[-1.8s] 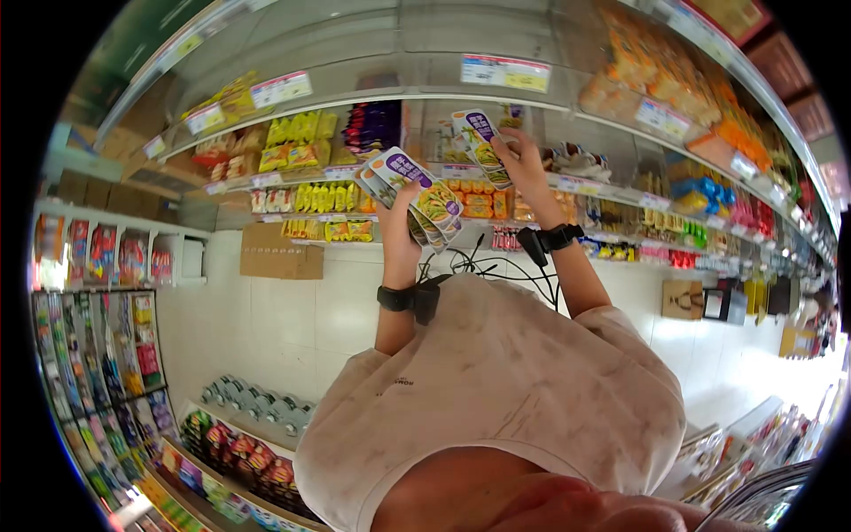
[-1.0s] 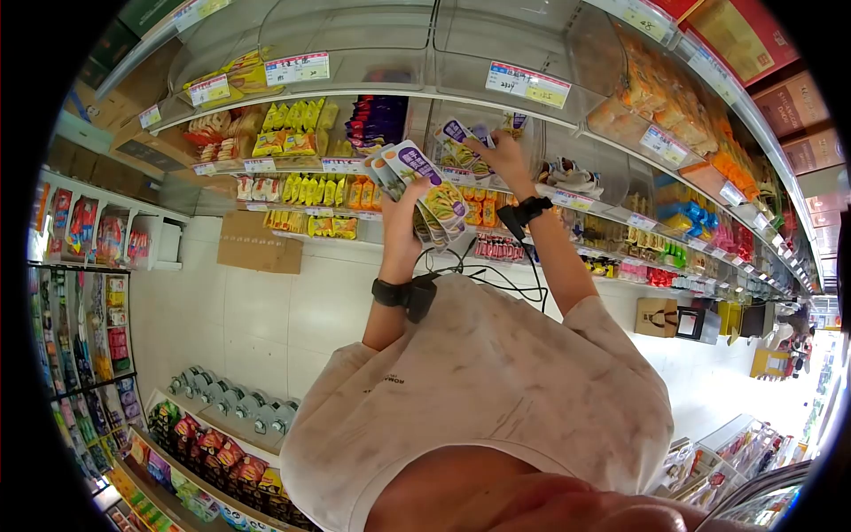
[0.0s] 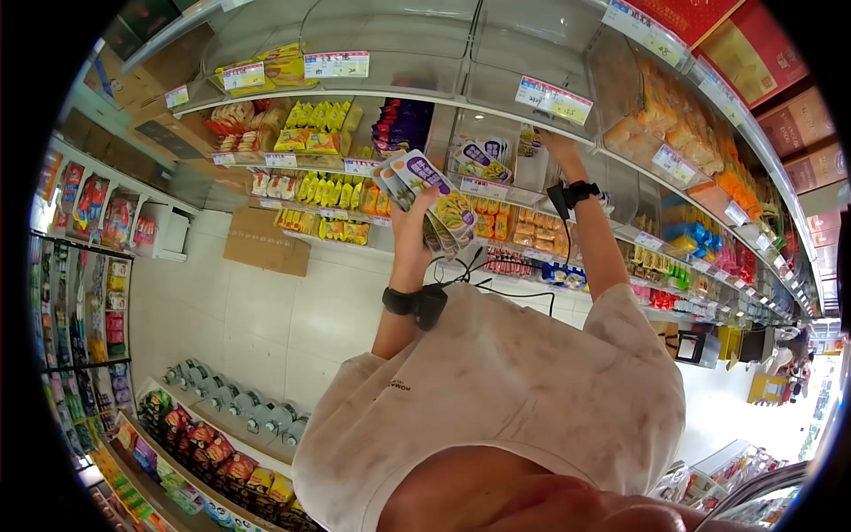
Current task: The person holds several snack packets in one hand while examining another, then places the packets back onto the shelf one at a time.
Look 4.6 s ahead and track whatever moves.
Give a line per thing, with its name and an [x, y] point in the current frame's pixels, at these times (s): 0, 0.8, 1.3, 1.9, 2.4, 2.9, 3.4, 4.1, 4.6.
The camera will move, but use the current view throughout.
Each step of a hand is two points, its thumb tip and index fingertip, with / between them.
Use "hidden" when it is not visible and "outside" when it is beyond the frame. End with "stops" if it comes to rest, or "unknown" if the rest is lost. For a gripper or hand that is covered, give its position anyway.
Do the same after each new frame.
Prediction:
bunch of white and purple snack packets: [427, 198] [436, 199] [432, 196] [406, 191] [441, 192] [568, 230] [567, 216] [397, 184] [384, 188]
white and purple snack packet: [481, 161] [481, 161] [481, 161] [468, 160] [523, 155] [609, 229] [604, 217] [402, 162] [385, 170]
left hand: [433, 189]/[417, 175] [441, 190]/[429, 178] [438, 190]/[426, 179] [410, 184]/[403, 175] [446, 183]/[437, 172] [581, 227]/[575, 211] [589, 212]/[576, 202] [387, 184]/[399, 170] [381, 185]/[382, 170]
right hand: [535, 124]/[540, 113] [536, 140]/[546, 122] [533, 130]/[543, 110] [471, 167]/[480, 143] [526, 154]/[523, 148] [608, 225]/[588, 219] [597, 212]/[583, 203] [477, 137]/[484, 138] [467, 156]/[484, 135]

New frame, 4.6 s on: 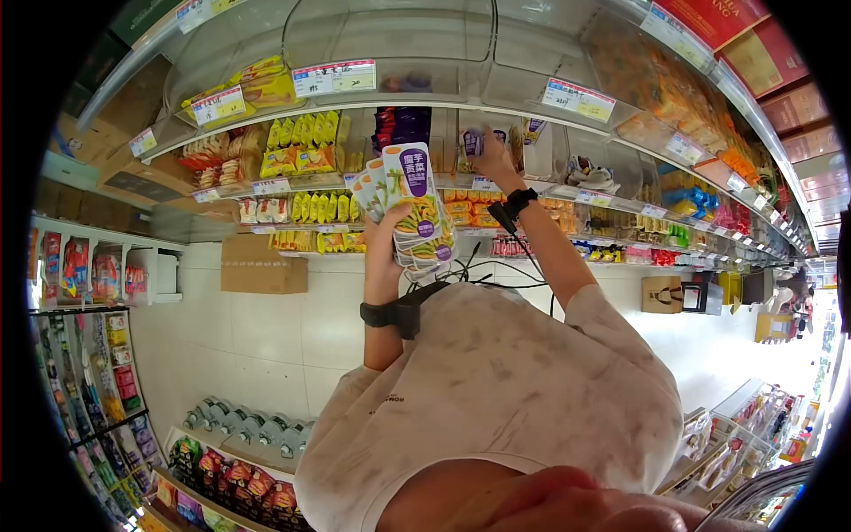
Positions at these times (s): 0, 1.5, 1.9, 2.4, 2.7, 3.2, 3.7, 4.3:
bunch of white and purple snack packets: [407, 209] [574, 223] [549, 226] [452, 212] [401, 204] [387, 202] [437, 186] [417, 179]
white and purple snack packet: hidden [501, 149] [501, 149] [501, 149] [492, 151] [495, 139] [493, 165] [443, 168]
left hand: [405, 207]/[399, 188] [586, 219]/[568, 199] [558, 226]/[545, 209] [451, 207]/[452, 197] [404, 199]/[405, 184] [394, 199]/[387, 184] [451, 188]/[445, 172] [435, 176]/[428, 159]
right hand: [470, 152]/[484, 128] [598, 221]/[589, 205] [574, 216]/[562, 201] [492, 186]/[475, 179] [482, 141]/[484, 133] [499, 141]/[499, 141] [505, 174]/[499, 168] [450, 176]/[454, 163]

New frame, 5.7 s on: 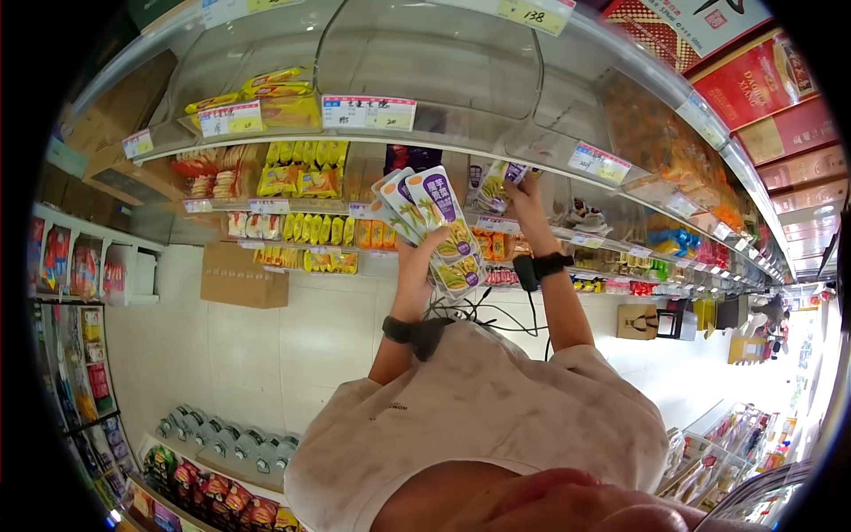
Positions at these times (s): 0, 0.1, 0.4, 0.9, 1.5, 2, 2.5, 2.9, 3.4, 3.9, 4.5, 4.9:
bunch of white and purple snack packets: [432, 227] [454, 225] [498, 234] [564, 260] [592, 290] [557, 292] [470, 286] [447, 286] [441, 282] [457, 278] [484, 281] [486, 281]
white and purple snack packet: [535, 171] [535, 171] [535, 171] [535, 171] [535, 171] [535, 171] [535, 171] [537, 166] [541, 168] [547, 249] [560, 252] [567, 256]
white and purple snack packet: [440, 215] [463, 215] [502, 226] [558, 248] hidden hidden hidden hidden hidden hidden hidden hidden
white and purple snack packet: [501, 186] [525, 195] [600, 232] [669, 291] [629, 295] [580, 290] [492, 288] [470, 285] [464, 281] [480, 281] [511, 290] [513, 291]
left hand: [445, 231]/[430, 210] [466, 231]/[452, 209] [510, 243]/[497, 219] [575, 268]/[559, 244] [603, 300]/[593, 281] [577, 296]/[566, 272] [477, 291]/[459, 265] [456, 291]/[437, 264] [450, 287]/[433, 261] [462, 283]/[449, 257] [494, 294]/[481, 261] [496, 295]/[485, 263]
right hand: [505, 183]/[510, 165] [534, 197]/[531, 179] [603, 227]/[571, 211] [685, 288]/[652, 259] [626, 300]/[623, 280] [577, 290]/[585, 255] [532, 244]/[541, 218] [541, 171]/[547, 150] [538, 176]/[546, 159] [568, 236]/[559, 223] [574, 245]/[569, 237] [581, 247]/[576, 231]

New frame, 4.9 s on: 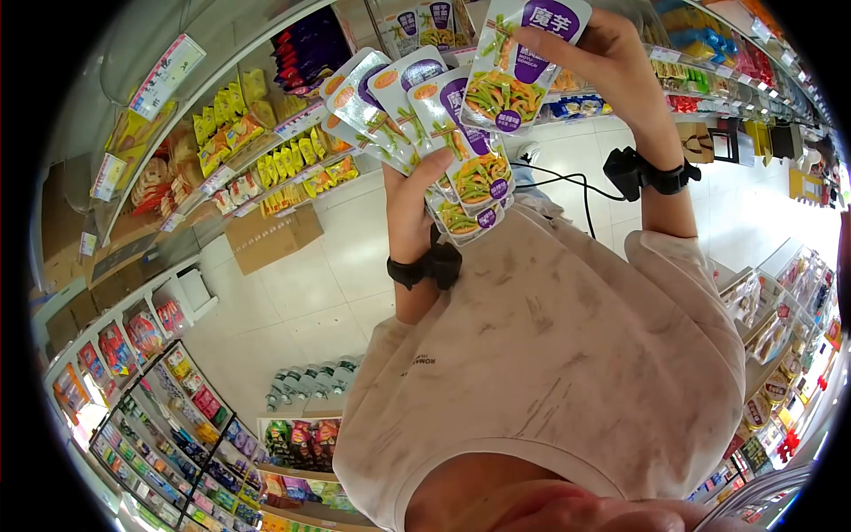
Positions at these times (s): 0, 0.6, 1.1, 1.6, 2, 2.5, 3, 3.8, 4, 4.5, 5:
white and purple snack packet: [524, 63] [522, 71] [512, 66] [571, 33] [614, 58] [630, 65] [626, 62] [527, 61] [530, 62] [532, 57] [535, 55]
right hand: [524, 37]/[510, 17] [527, 55]/[512, 29] [522, 57]/[508, 33] [595, 11]/outside [620, 32]/outside [647, 42]/outside [638, 40]/[576, 3] [575, 38]/[553, 18] [580, 40]/[560, 20] [584, 38]/[563, 19] [582, 35]/[556, 10]

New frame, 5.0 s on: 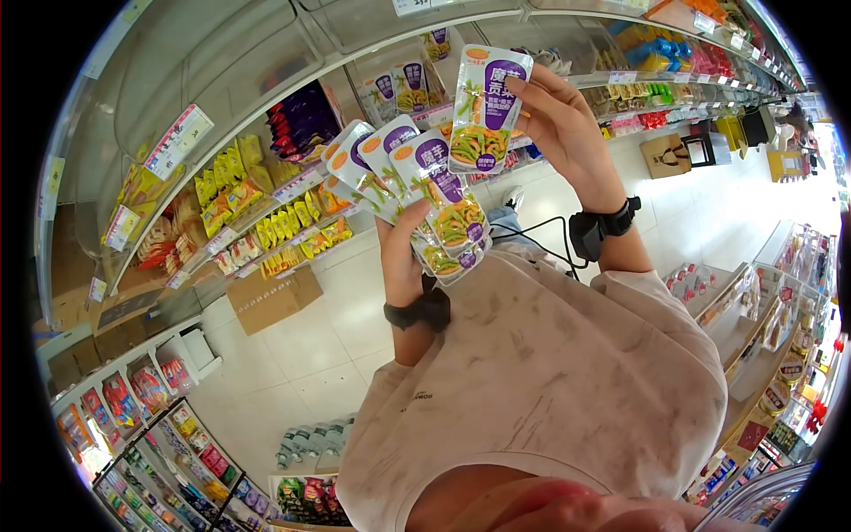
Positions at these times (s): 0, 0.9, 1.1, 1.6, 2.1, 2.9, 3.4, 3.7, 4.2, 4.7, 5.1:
bunch of white and purple snack packets: [415, 196] [415, 196] [414, 194] [413, 197] [412, 201] [400, 199] [381, 198] [384, 197] [394, 194] stops
white and purple snack packet: [489, 109] [485, 107] [486, 106] [482, 110] [483, 112] [504, 153] [451, 190] [461, 178] [508, 172] [485, 169] [448, 157]
white and purple snack packet: [441, 192] [442, 191] [442, 190] [441, 192] [440, 196] [428, 187] [418, 185] [427, 177] [501, 98] [445, 111] [415, 164]
left hand: [423, 204]/[399, 174] [422, 203]/[401, 175] [422, 203]/[401, 176] [420, 205]/[398, 178] [419, 210]/[398, 182] [410, 204]/[384, 181] [410, 191]/[384, 172] [406, 195]/[382, 173] [405, 193]/[381, 177] [402, 188]/[379, 172] [409, 189]/[386, 166]
right hand: [524, 85]/[500, 66] [518, 82]/[497, 59] [521, 82]/[500, 60] [513, 82]/[498, 62] [517, 86]/[499, 66] [488, 95]/[448, 116] [429, 219]/[420, 144] [438, 196]/[425, 147] [536, 80]/[472, 78] [464, 115]/[448, 109] [414, 175]/[419, 124]

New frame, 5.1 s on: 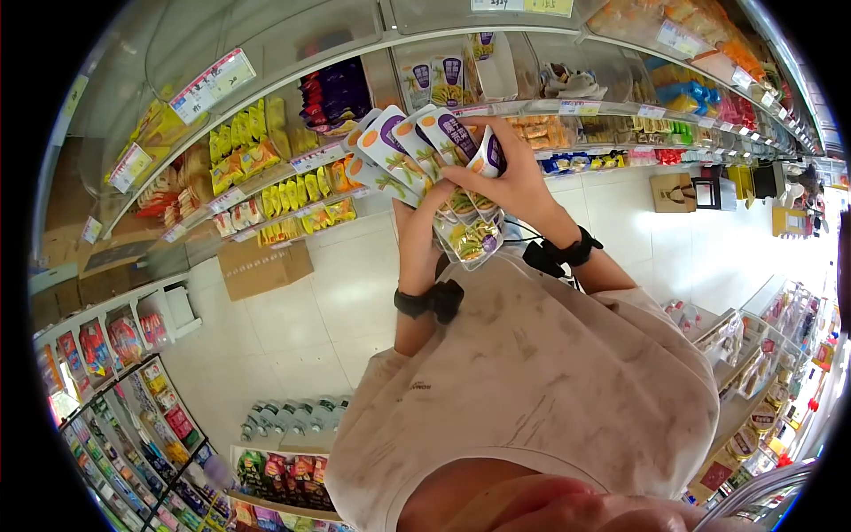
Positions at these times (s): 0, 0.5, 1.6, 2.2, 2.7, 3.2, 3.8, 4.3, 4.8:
white and purple snack packet: [489, 160] [494, 153] [533, 167] [566, 147] [577, 141] [576, 132] [587, 125] [588, 114] [523, 135]
white and purple snack packet: [455, 160] [466, 166] [459, 163] [455, 168] [447, 170] [438, 166] [439, 166] [440, 166] [448, 158]
left hand: [445, 183]/[422, 155] [446, 183]/[428, 154] [450, 184]/[429, 158] [445, 190]/[425, 165] [438, 193]/[415, 168] [428, 192]/[406, 166] [432, 190]/[409, 168] [430, 188]/[407, 164] [436, 182]/[417, 158]
right hand: [453, 170]/[466, 121] [458, 161]/[469, 116] [535, 106]/[505, 104] [606, 83]/[538, 82] [624, 78]/[540, 66] [625, 70]/[541, 54] [618, 80]/[537, 60] [617, 80]/[542, 53] [521, 103]/[516, 97]

